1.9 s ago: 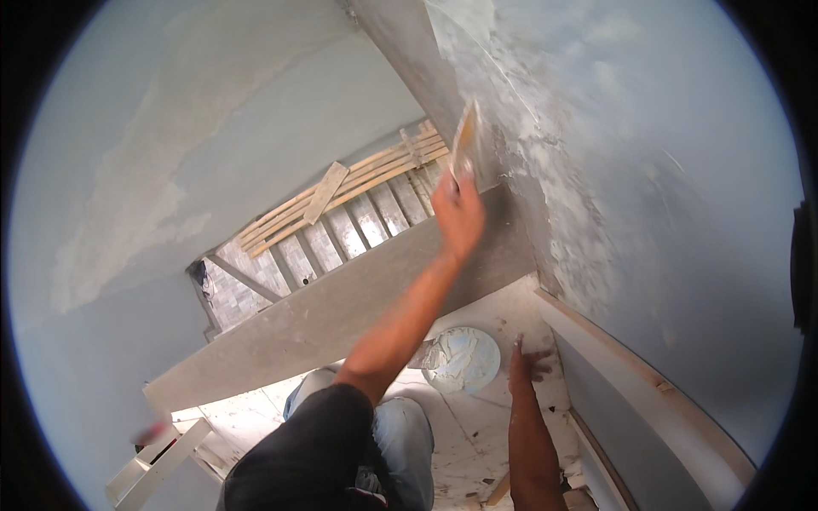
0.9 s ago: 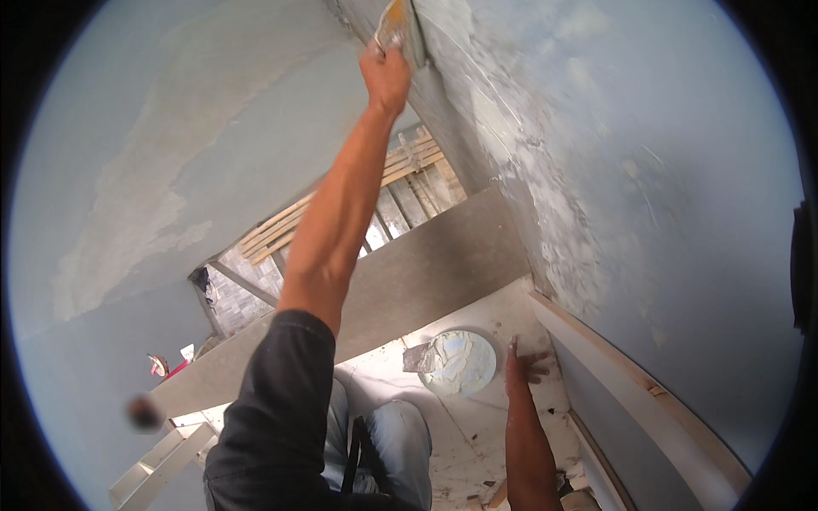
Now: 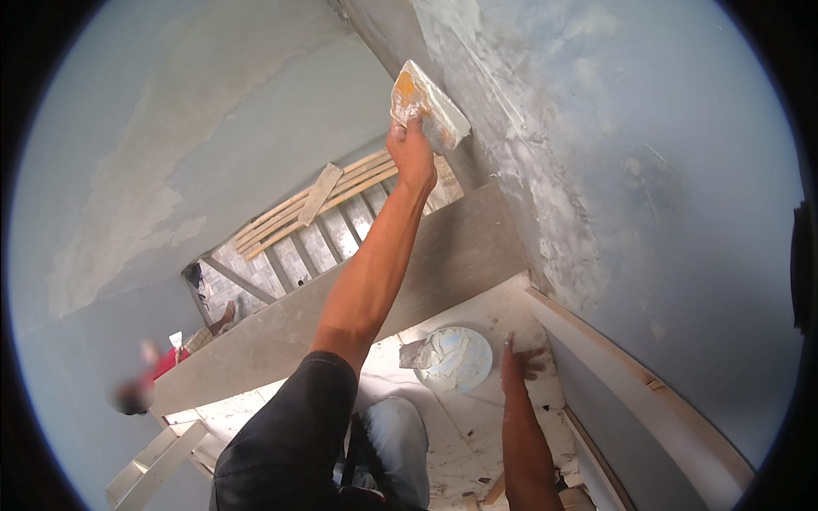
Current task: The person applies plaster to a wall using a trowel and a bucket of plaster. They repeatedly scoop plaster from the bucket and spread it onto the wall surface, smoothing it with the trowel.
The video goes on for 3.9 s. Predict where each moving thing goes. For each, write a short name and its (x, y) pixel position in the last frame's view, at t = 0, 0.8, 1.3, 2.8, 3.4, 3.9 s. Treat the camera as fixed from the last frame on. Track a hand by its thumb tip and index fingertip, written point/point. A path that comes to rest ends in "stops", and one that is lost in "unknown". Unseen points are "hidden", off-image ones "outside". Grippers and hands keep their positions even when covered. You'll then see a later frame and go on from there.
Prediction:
orange plastering scraper: (428, 105) (508, 112) outside (556, 207) (547, 109) hidden
left hand: (415, 116)/(413, 104) (511, 149)/(497, 118) outside (536, 245)/(547, 211) (553, 180)/(550, 134) outside

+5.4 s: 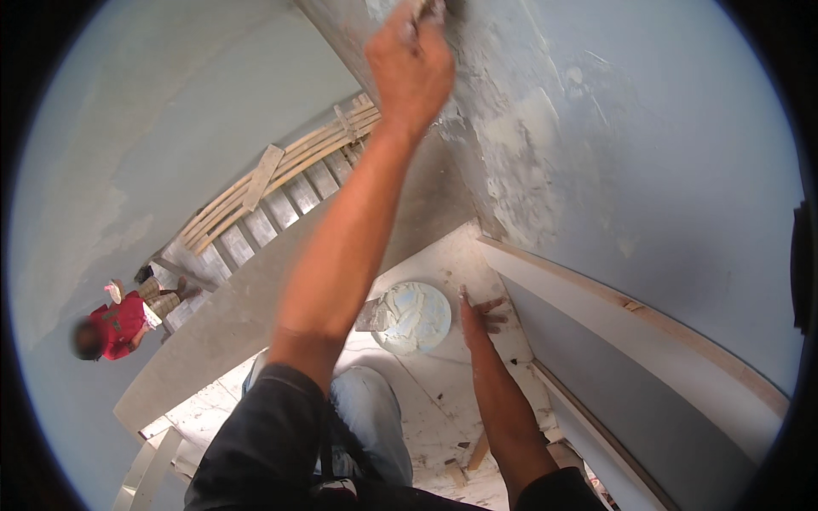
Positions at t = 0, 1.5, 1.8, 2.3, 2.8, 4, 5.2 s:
orange plastering scraper: (428, 8) (498, 141) (418, 145) (430, 138) (401, 179) (554, 232) (343, 88)
left hand: (428, 14)/(427, 17) (504, 177)/(509, 173) (411, 156)/(421, 149) (436, 174)/(443, 157) (405, 212)/(406, 193) (512, 307)/(514, 245) (341, 113)/(348, 102)

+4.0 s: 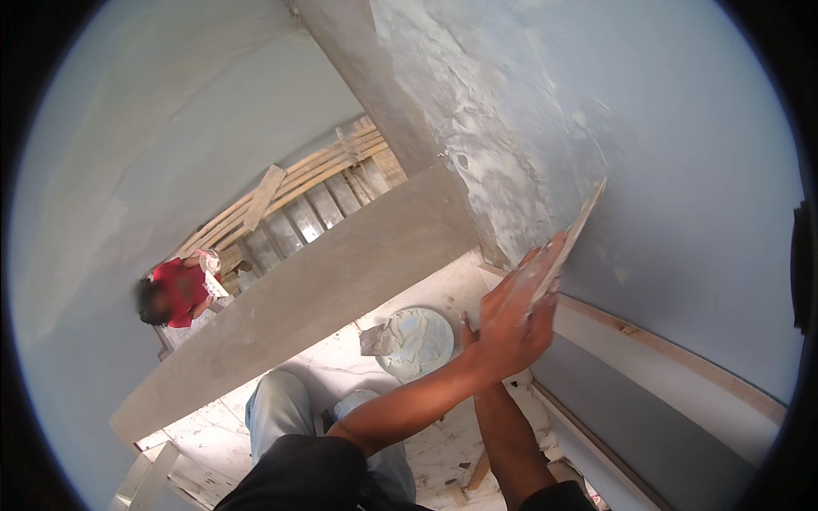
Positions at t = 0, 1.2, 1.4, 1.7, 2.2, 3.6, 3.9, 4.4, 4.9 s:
orange plastering scraper: (571, 240) (407, 132) (456, 161) (455, 216) (500, 166) (576, 279) (447, 277) (460, 274) (466, 261)
left hand: (550, 285)/(550, 249) (407, 152)/(408, 143) (461, 191)/(457, 175) (455, 241)/(453, 220) (481, 212)/(491, 176) (531, 312)/(570, 283) (440, 306)/(442, 288) (446, 277)/(447, 262) (448, 254)/(453, 253)

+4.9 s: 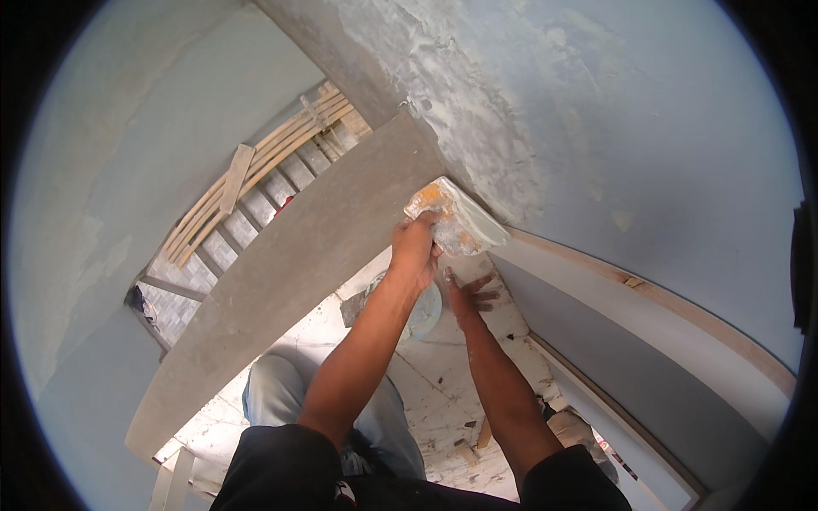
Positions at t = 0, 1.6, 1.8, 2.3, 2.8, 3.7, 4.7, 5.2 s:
orange plastering scraper: (455, 217) (450, 186) (463, 169) (423, 185) (438, 164) (453, 140) (363, 307) (379, 192)
left hand: (435, 212)/(439, 210) (440, 181)/(448, 184) (446, 172)/(454, 160) (414, 195)/(419, 183) (437, 175)/(441, 164) (460, 169)/(462, 157) (355, 324)/(360, 309) (368, 209)/(373, 197)

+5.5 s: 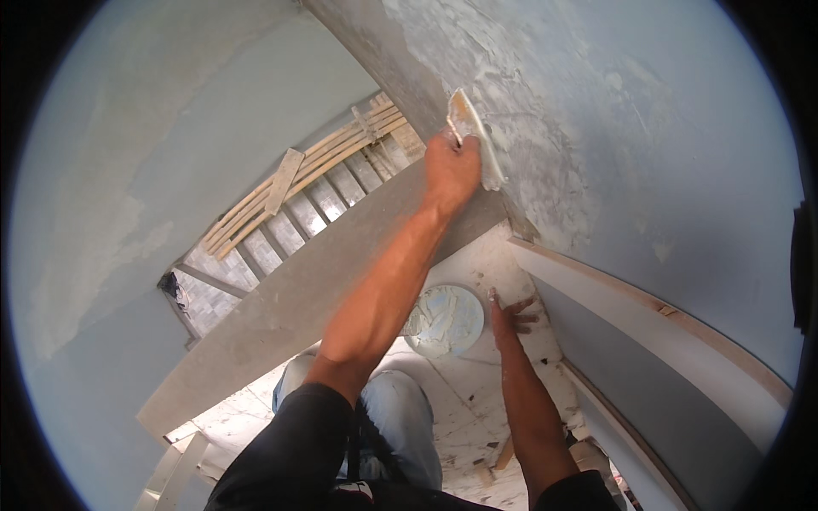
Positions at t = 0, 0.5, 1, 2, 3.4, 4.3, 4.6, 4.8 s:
orange plastering scraper: (472, 134) (357, 271) (274, 354) (277, 349) (302, 339) (313, 334) stops
round pale blue plaster container: (444, 321) (444, 321) (445, 318) (406, 290) (213, 378) stops
small metal putty knife: (412, 322) (412, 322) (412, 322) (369, 299) (300, 337) (286, 322) stops
left hand: (470, 142)/(473, 137) (338, 284)/(341, 263) (261, 370)/(260, 350) (267, 369)/(265, 349) (289, 352)/(297, 336) (299, 350)/(309, 333) stops
right hand: (490, 289)/(534, 299) (495, 287)/(537, 297) (486, 329)/(488, 324) (473, 290)/(475, 278) (359, 323)/(350, 310) (339, 305)/(324, 288) (334, 309)/(320, 296) (334, 311)/(321, 297)

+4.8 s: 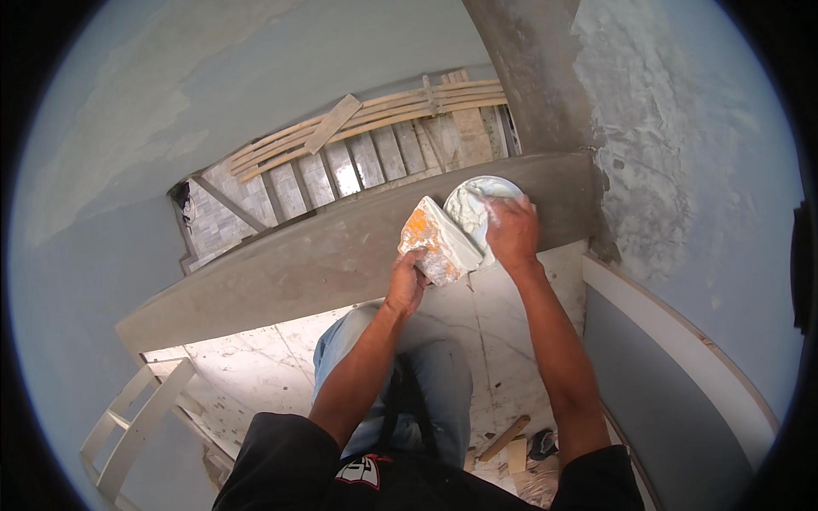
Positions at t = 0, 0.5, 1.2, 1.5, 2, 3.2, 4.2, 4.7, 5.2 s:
orange plastering scraper: (437, 240) (436, 243) (437, 246) (438, 248) (437, 246) (454, 257) (457, 268) (433, 281) (437, 256)
small metal putty knife: (488, 207) (487, 214) (522, 223) (495, 238) (488, 241) (507, 291) (484, 292) (498, 251) (515, 240)
left hand: (423, 251)/(429, 239) (418, 251)/(426, 239) (416, 252)/(429, 241) (418, 251)/(429, 242) (416, 251)/(426, 242) (438, 245)/(448, 246) (446, 261)/(453, 263) (417, 281)/(424, 272) (418, 258)/(425, 246)
right hand: (494, 216)/(488, 200) (494, 223)/(482, 213) (526, 230)/(529, 223) (503, 246)/(503, 239) (497, 246)/(493, 238) (518, 310)/(518, 294) (502, 308)/(496, 292) (510, 263)/(512, 252) (519, 255)/(523, 238)

